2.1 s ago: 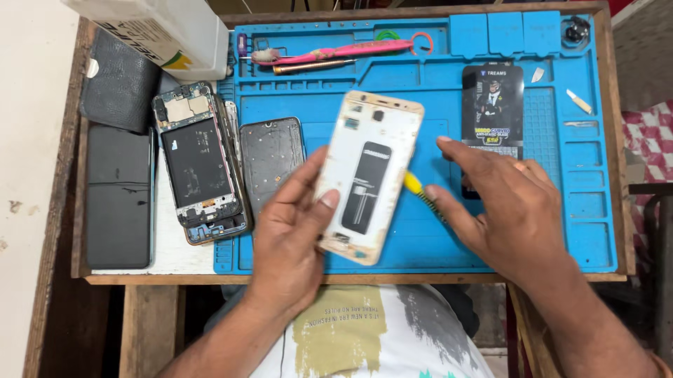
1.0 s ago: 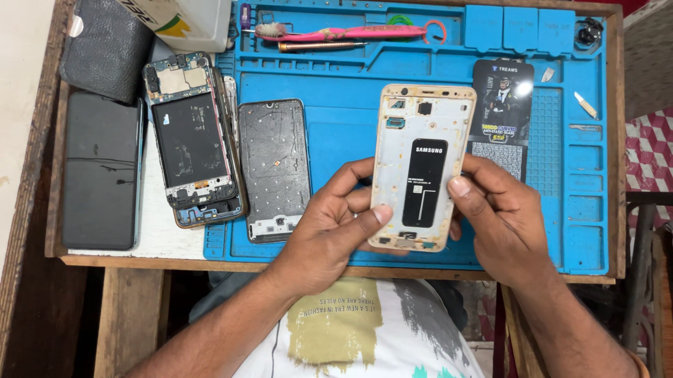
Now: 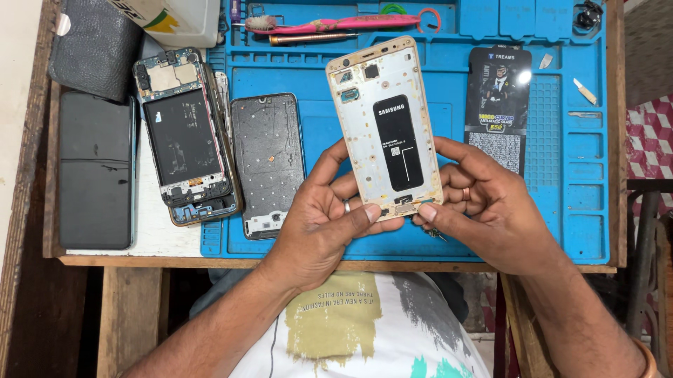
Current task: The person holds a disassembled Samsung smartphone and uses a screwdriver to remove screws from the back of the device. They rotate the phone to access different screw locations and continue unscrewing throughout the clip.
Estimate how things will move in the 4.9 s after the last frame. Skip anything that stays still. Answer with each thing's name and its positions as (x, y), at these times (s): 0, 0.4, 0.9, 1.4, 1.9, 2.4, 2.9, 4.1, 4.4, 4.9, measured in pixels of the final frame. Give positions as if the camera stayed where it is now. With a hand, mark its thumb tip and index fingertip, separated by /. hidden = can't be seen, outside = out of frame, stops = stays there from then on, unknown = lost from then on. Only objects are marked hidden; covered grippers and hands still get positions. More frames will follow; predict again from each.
gold Samsung phone without screen: (386, 130) (392, 123) (403, 131) (401, 139) (418, 130) (401, 142) (437, 121) (440, 132) stops
left hand: (378, 207)/(365, 136) (387, 207)/(374, 130) (398, 204)/(388, 138) (395, 210)/(388, 146) (348, 167)/(359, 134) (362, 173)/(382, 141) (386, 182)/(404, 150) (390, 189)/(408, 158) stops
right hand: (426, 207)/(423, 140) (419, 203)/(428, 137) (427, 207)/(438, 143) (438, 204)/(441, 136) (486, 165)/(495, 120) (421, 216)/(428, 147) (430, 201)/(451, 139) (430, 208)/(452, 138) (429, 209)/(460, 136) (431, 207)/(459, 136)

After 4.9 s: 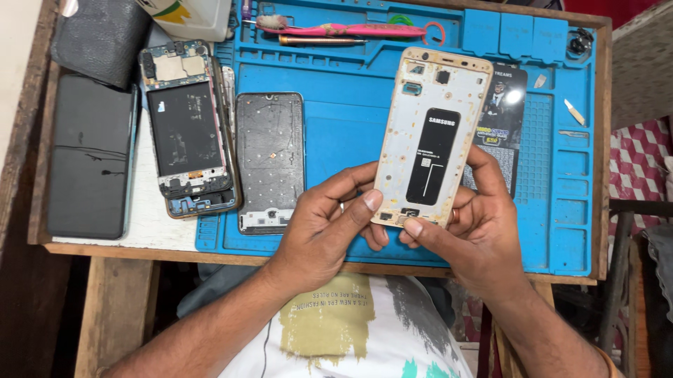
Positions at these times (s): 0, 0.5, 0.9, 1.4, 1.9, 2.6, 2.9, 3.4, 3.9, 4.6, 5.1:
gold Samsung phone without screen: (431, 141) (433, 141) (432, 138) (430, 145) (363, 152) (357, 153) (360, 155) (358, 160) (361, 162) (379, 134) (366, 138)
left hand: (375, 198)/(394, 167) (374, 197)/(395, 166) (373, 196)/(395, 167) (380, 197)/(387, 147) (336, 172)/(390, 150) (321, 150)/(384, 157) (336, 163)/(384, 163) (354, 179)/(394, 157) (367, 193)/(403, 169) (347, 169)/(355, 132) (367, 181)/(375, 166)
right hand: (415, 218)/(445, 147) (417, 218)/(449, 144) (416, 220)/(448, 144) (416, 218)/(444, 143) (359, 270)/(374, 197) (380, 241)/(390, 206) (382, 242)/(392, 209) (392, 237)/(403, 210) (384, 251)/(393, 233) (420, 204)/(430, 191) (443, 193)/(426, 174)

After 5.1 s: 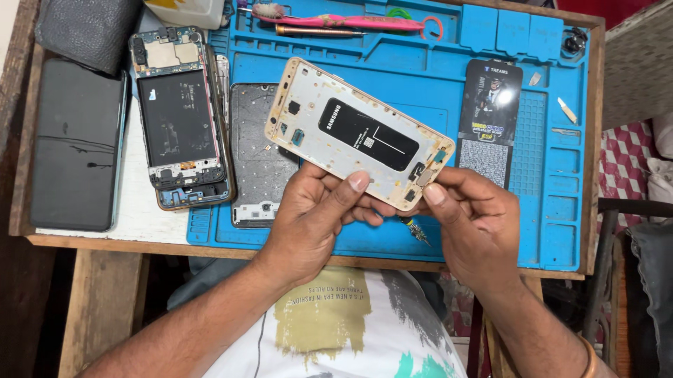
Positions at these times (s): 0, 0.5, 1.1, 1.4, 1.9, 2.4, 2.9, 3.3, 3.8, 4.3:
gold Samsung phone without screen: (360, 135) (362, 134) (330, 180) (322, 173) (332, 174) (358, 156) (374, 190) (380, 196) (328, 195) (331, 207)
left hand: (360, 178)/(369, 164) (362, 178)/(373, 167) (313, 150)/(345, 118) (310, 159)/(335, 109) (328, 172)/(360, 124) (331, 163)/(355, 152) (363, 202)/(369, 178) (341, 185)/(319, 118) (289, 166)/(351, 137) (293, 153)/(375, 150)
right hand: (436, 192)/(419, 173) (436, 198)/(436, 166) (385, 233)/(402, 227) (392, 242)/(387, 237) (396, 235)/(375, 227) (409, 213)/(391, 209) (402, 228)/(401, 211) (398, 222)/(414, 217) (362, 305)/(387, 250) (385, 263)/(402, 238)

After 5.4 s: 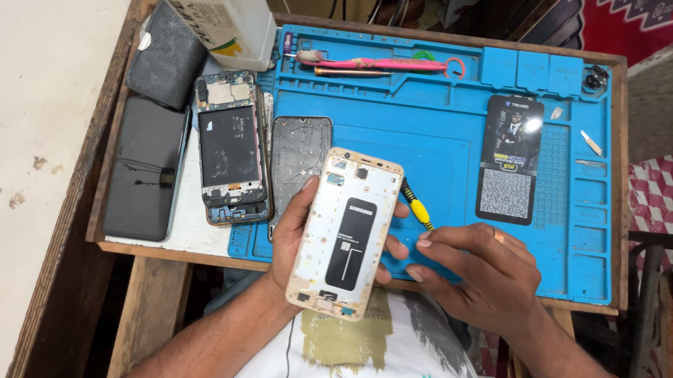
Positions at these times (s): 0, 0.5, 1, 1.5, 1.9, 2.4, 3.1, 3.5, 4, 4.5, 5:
gold Samsung phone without screen: (345, 234) (359, 233) (361, 231) (379, 255) (379, 251) (374, 245) stops
yellow and black screwdriver: (419, 211) (419, 211) (419, 211) (419, 211) (424, 217) (456, 193) (519, 224) (521, 222) (522, 224) (520, 232) (519, 231)
left hand: (309, 176)/(390, 179) (319, 184)/(403, 207) (322, 187)/(405, 206) (358, 225)/(400, 186) (359, 220)/(396, 185) (352, 209)/(392, 182) (339, 192)/(406, 199) (340, 194)/(406, 200) (343, 195)/(401, 193) stops
right hand: (409, 270)/(426, 252) (408, 267)/(423, 249) (411, 263)/(427, 245) (430, 233)/(431, 217) (434, 224)/(437, 213) (448, 210)/(459, 190) (501, 224)/(560, 219) (503, 223)/(564, 214) (503, 223)/(561, 217) (500, 230)/(557, 231) (498, 228)/(552, 228)

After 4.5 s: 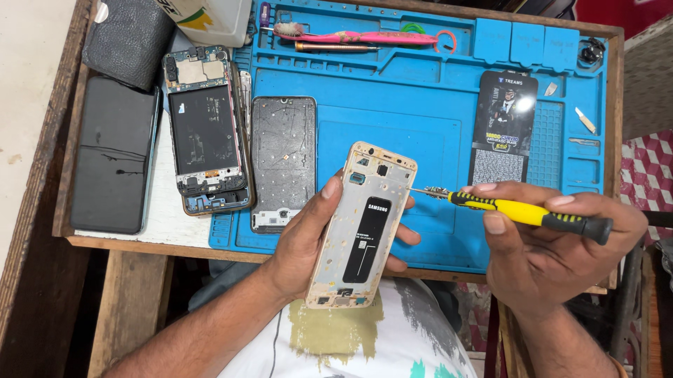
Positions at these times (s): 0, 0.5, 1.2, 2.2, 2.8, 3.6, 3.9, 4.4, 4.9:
gold Samsung phone without screen: (362, 226) (362, 225) (369, 238) (364, 231) stops
yellow and black screwdriver: (515, 211) (515, 211) (534, 219) (510, 216) (511, 216) (509, 201) (512, 205) (508, 204) (506, 203)
left hand: (329, 178)/(391, 176) (330, 177)/(393, 173) (344, 188)/(404, 192) (335, 179)/(404, 188) (338, 181)/(405, 192) (336, 176)/(405, 191) (338, 178)/(404, 191) (336, 176)/(406, 190) (332, 176)/(404, 190)
right hand: (494, 210)/(554, 209) (493, 209)/(549, 206) (505, 210)/(628, 198) (477, 213)/(572, 209) (461, 210)/(554, 205) (456, 208)/(557, 184) (453, 208)/(553, 184) (455, 212)/(560, 181) (462, 208)/(566, 184)

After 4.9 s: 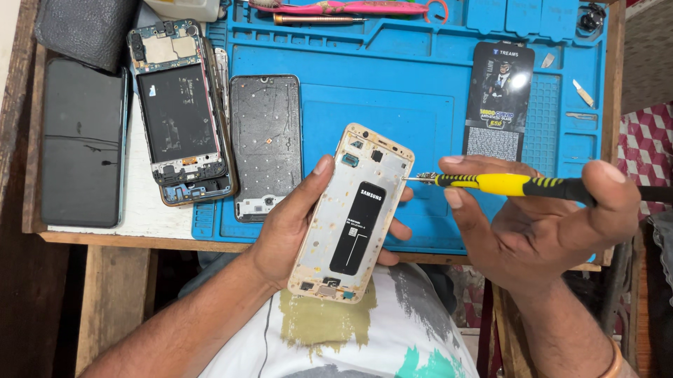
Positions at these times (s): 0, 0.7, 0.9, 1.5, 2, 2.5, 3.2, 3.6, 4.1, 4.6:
yellow and black screwdriver: (502, 184) (508, 185) (511, 190) (505, 189) (503, 192) (512, 190) (511, 182) (509, 180) (507, 194) (505, 198)
right hand: (456, 189)/(565, 163) (448, 191)/(550, 160) (453, 191)/(579, 166) (451, 193)/(568, 166) (450, 193)/(571, 178) (448, 193)/(560, 160) (456, 203)/(512, 158) (456, 197)/(606, 162) (444, 202)/(571, 173) (449, 204)/(564, 169)

